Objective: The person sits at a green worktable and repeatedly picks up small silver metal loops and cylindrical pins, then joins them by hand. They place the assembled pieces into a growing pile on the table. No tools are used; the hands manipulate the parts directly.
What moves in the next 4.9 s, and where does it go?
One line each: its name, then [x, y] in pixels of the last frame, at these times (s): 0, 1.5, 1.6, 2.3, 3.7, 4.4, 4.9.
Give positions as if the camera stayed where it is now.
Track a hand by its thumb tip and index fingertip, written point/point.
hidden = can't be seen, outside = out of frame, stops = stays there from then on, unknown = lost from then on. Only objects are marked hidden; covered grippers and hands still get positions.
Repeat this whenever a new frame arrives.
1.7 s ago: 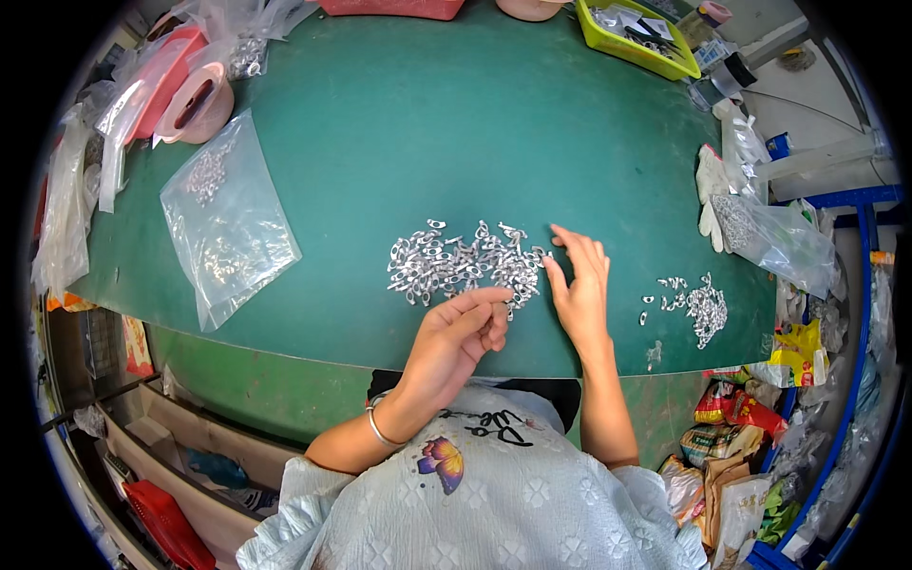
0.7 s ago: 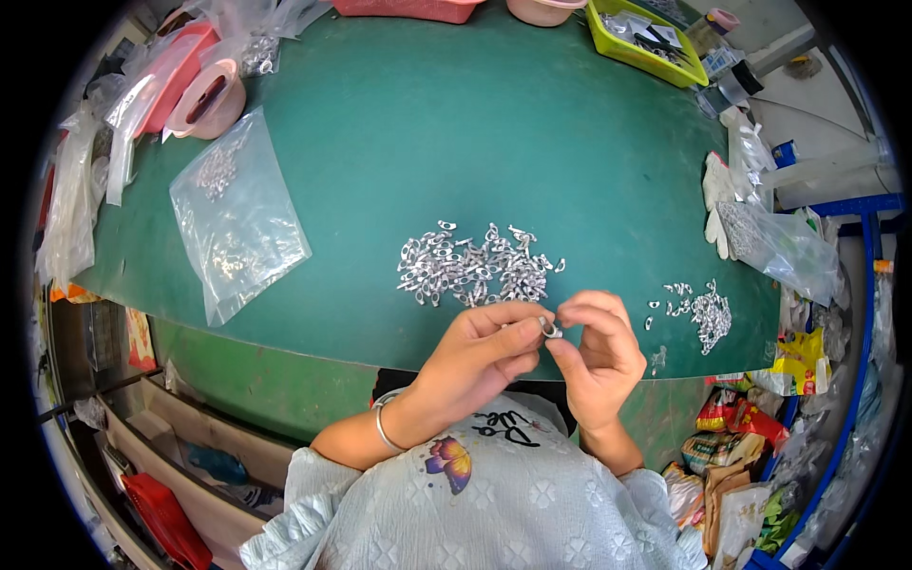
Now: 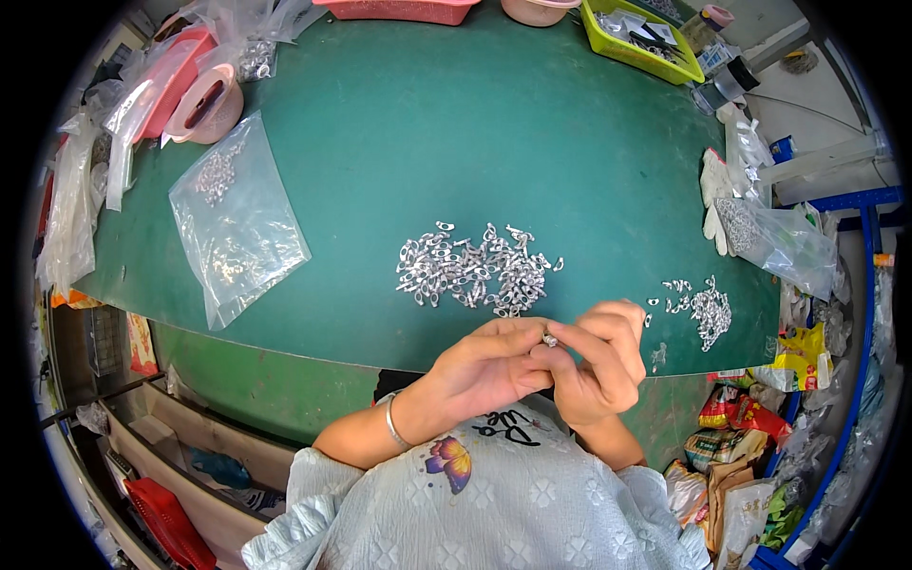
small silver metal clasp: [559, 264] [560, 345] [560, 345] [554, 353] [668, 288] hidden hidden
small silver metal clasp: hidden hidden hidden hidden hidden [553, 322] [558, 390]
handful of silver metal clasps: hidden [503, 338] [503, 336] hidden [482, 320] [501, 329] [488, 347]
left hand: [532, 324]/[546, 337] [539, 349]/[552, 334] [540, 348]/[552, 334] [538, 342]/[561, 347] [488, 296]/[508, 284] [543, 340]/[550, 313] [548, 401]/[557, 380]
right hand: [532, 352]/[556, 321] [546, 357]/[566, 333] [545, 358]/[566, 334] [534, 366]/[560, 349] [664, 292]/[672, 285] [551, 333]/[554, 318] [551, 385]/[554, 374]

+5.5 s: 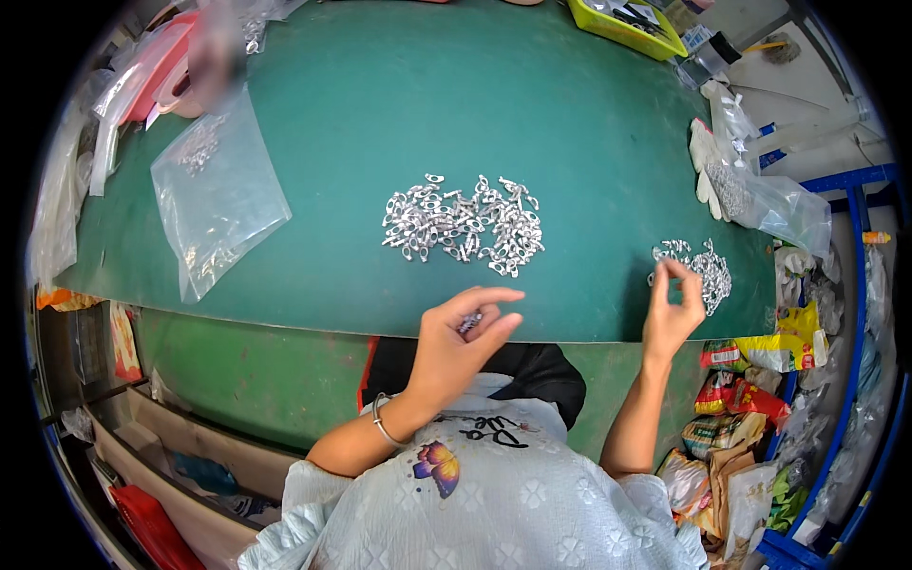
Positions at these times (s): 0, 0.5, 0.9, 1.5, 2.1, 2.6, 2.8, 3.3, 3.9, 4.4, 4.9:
small silver metal clasp: hidden [539, 242] [537, 307] [537, 324] [538, 328] hidden hidden hidden hidden hidden hidden
small silver metal clasp: hidden hidden hidden hidden hidden [556, 236] [546, 285] [541, 310] [541, 319] [530, 301] [529, 295]
handful of silver metal clasps: [469, 322] [452, 321] [484, 316] hidden hidden hidden [480, 302] [476, 316] hidden hidden hidden
left hand: [513, 325]/[519, 302] [489, 315]/[497, 301] [529, 319]/[535, 292] [526, 317]/[543, 326] [515, 317]/[524, 333] [492, 290]/[510, 290] [520, 299]/[521, 279] [531, 319]/[533, 292] [519, 307]/[541, 312] [506, 295]/[522, 307] [505, 291]/[524, 297]
right hand: [655, 272]/[661, 264] [553, 252]/[557, 245] [548, 309]/[532, 306] [528, 341]/[544, 313] [539, 321]/[549, 306] [553, 251]/[556, 231] [540, 295]/[546, 270] [539, 325]/[545, 296] [533, 327]/[546, 311] [575, 254]/[574, 230] [545, 255]/[550, 242]

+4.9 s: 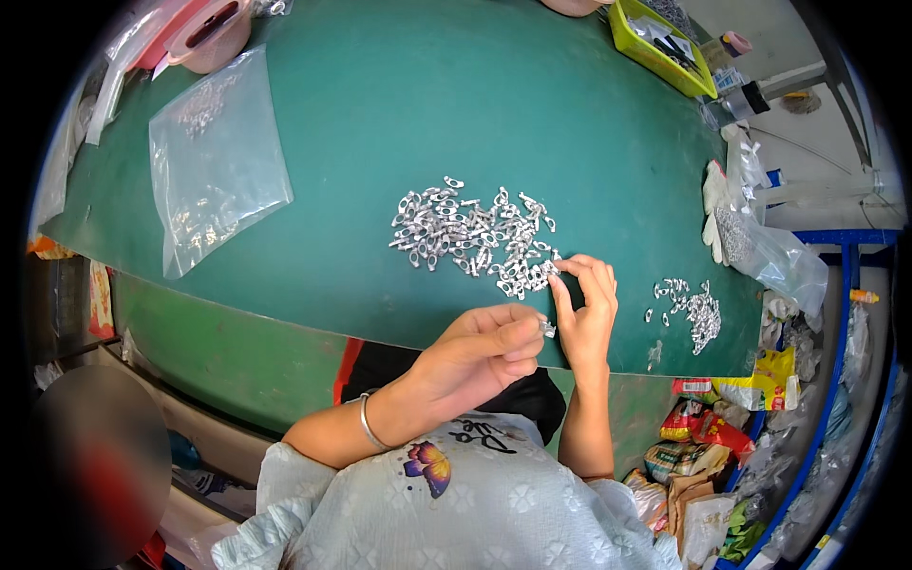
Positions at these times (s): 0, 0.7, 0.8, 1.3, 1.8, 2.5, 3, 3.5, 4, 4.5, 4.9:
small silver metal clasp: [547, 328] [559, 342] [557, 344] [572, 363] [572, 371] [570, 361] [597, 305] hidden hidden hidden hidden
small silver metal clasp: hidden hidden hidden hidden hidden hidden hidden [558, 278] [561, 279] [557, 343] [654, 293]
handful of silver metal clasps: hidden hidden hidden [512, 350] [512, 352] [512, 345] [499, 331] [487, 329] [487, 326] [503, 344] [481, 332]
left hand: [524, 320]/[541, 328] [530, 336]/[548, 334] [531, 336]/[548, 334] [545, 352]/[557, 356] [547, 358]/[561, 361] [543, 353]/[556, 353] [536, 332]/[542, 321] [519, 328]/[524, 319] [521, 325]/[526, 315] [552, 357]/[562, 334] [523, 332]/[530, 313]
right hand: [556, 278]/[563, 267] [565, 286]/[573, 278] [565, 286]/[572, 278] [559, 372]/[581, 349] [553, 365]/[571, 357] [555, 360]/[570, 348] [609, 317]/[612, 311] [565, 291]/[575, 274] [566, 292]/[573, 279] [549, 351]/[557, 335] [652, 301]/[661, 295]

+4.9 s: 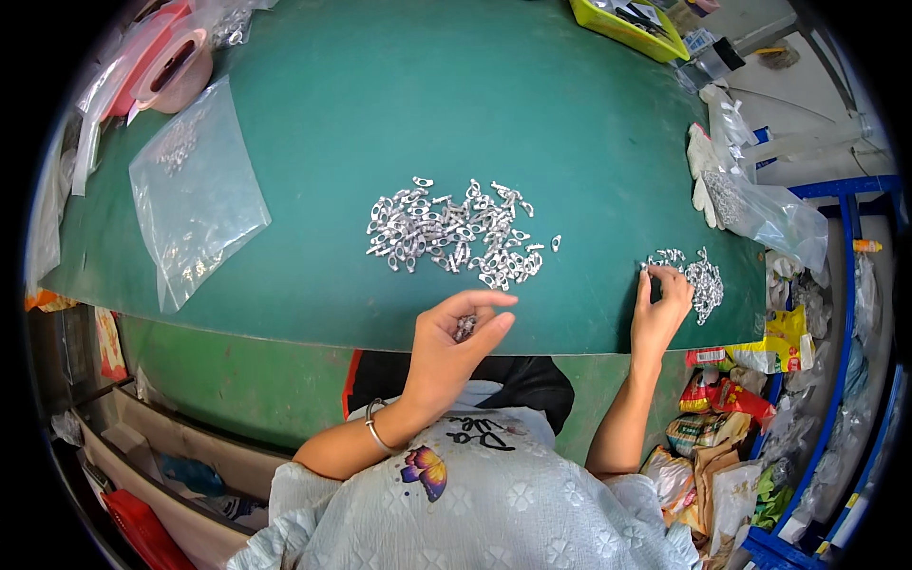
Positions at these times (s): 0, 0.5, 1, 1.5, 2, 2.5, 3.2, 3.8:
small silver metal clasp: [556, 242] [559, 252] [539, 317] [549, 343] [535, 342] [539, 348] hidden hidden
small silver metal clasp: hidden hidden hidden hidden hidden hidden [534, 247] [549, 260]
handful of silver metal clasps: [465, 328] [461, 326] [475, 329] [480, 340] hidden hidden hidden hidden
left hand: [508, 323]/[512, 303] [500, 318]/[506, 302] [525, 329]/[533, 304] [530, 352]/[537, 335] [511, 332]/[544, 347] [517, 335]/[549, 345] [510, 322]/[522, 318] [507, 318]/[517, 314]
right hand: [645, 275]/[653, 268] [554, 269]/[561, 247] [541, 328]/[538, 306] [545, 351]/[554, 333] [517, 354]/[536, 333] [522, 351]/[540, 332] [572, 278]/[574, 255] [557, 267]/[560, 253]

